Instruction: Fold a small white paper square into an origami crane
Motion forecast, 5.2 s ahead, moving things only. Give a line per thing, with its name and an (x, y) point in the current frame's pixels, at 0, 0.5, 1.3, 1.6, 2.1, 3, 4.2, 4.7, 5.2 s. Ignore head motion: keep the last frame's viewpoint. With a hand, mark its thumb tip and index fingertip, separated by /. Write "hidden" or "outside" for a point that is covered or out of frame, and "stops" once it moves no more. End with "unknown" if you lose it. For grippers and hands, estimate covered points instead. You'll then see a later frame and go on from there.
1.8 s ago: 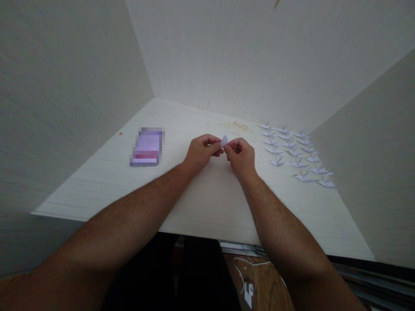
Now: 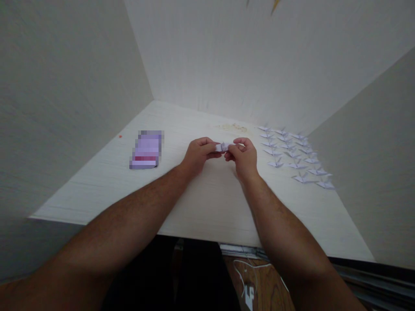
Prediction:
right hand: (228, 145)/(235, 142) (223, 148)/(225, 146) (224, 148)/(224, 148) (222, 150)/(222, 150) (222, 151)/(222, 151) (224, 149)/(222, 149) (219, 151)/(221, 158) (222, 152)/(224, 158) (225, 154)/(225, 161)

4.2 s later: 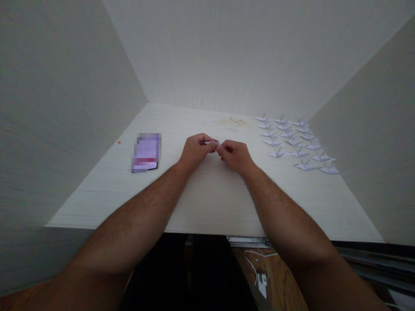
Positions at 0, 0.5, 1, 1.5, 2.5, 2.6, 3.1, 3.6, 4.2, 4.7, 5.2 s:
white origami paper crane: (217, 146) (216, 147) (216, 149) (216, 146) (220, 142) (222, 142) (221, 142) (220, 143) (220, 142) (214, 135) (220, 136)
left hand: (218, 145)/(214, 144) (215, 142)/(210, 145) (215, 142)/(212, 148) (212, 140)/(214, 144) (212, 141)/(209, 144) (214, 142)/(211, 145) (212, 142)/(209, 147) (211, 141)/(208, 148) (210, 140)/(209, 147) (209, 136)/(206, 139) (214, 138)/(212, 140)
right hand: (216, 147)/(220, 154) (219, 148)/(221, 153) (221, 150)/(222, 156) (222, 151)/(224, 154) (233, 138)/(232, 146) (234, 138)/(233, 146) (233, 139)/(233, 147) (233, 139)/(233, 149) (235, 138)/(234, 149) (229, 136)/(233, 137) (226, 138)/(228, 144)

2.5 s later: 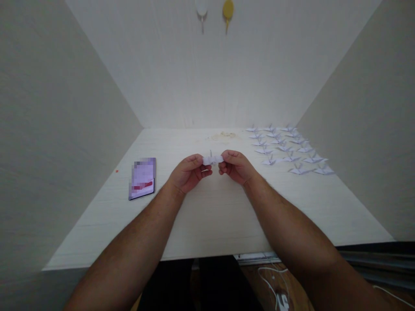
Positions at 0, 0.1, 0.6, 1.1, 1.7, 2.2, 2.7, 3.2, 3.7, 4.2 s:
white origami paper crane: (212, 160) (214, 159) (213, 160) (212, 161) (212, 160) (206, 152) (213, 153) (212, 153) (215, 160) (211, 165)
left hand: (204, 160)/(203, 163) (206, 160)/(204, 163) (204, 161)/(202, 166) (202, 161)/(201, 167) (201, 160)/(203, 166) (202, 155)/(200, 157) (206, 156)/(205, 157) (206, 155)/(208, 155) (211, 160)/(207, 163) (205, 161)/(205, 166)
right hand: (223, 155)/(224, 161) (224, 154)/(225, 161) (223, 155)/(226, 162) (223, 156)/(225, 164) (224, 155)/(226, 164) (220, 152)/(224, 152) (218, 155)/(221, 159) (216, 157)/(215, 161) (221, 152)/(223, 155) (216, 164)/(219, 165)

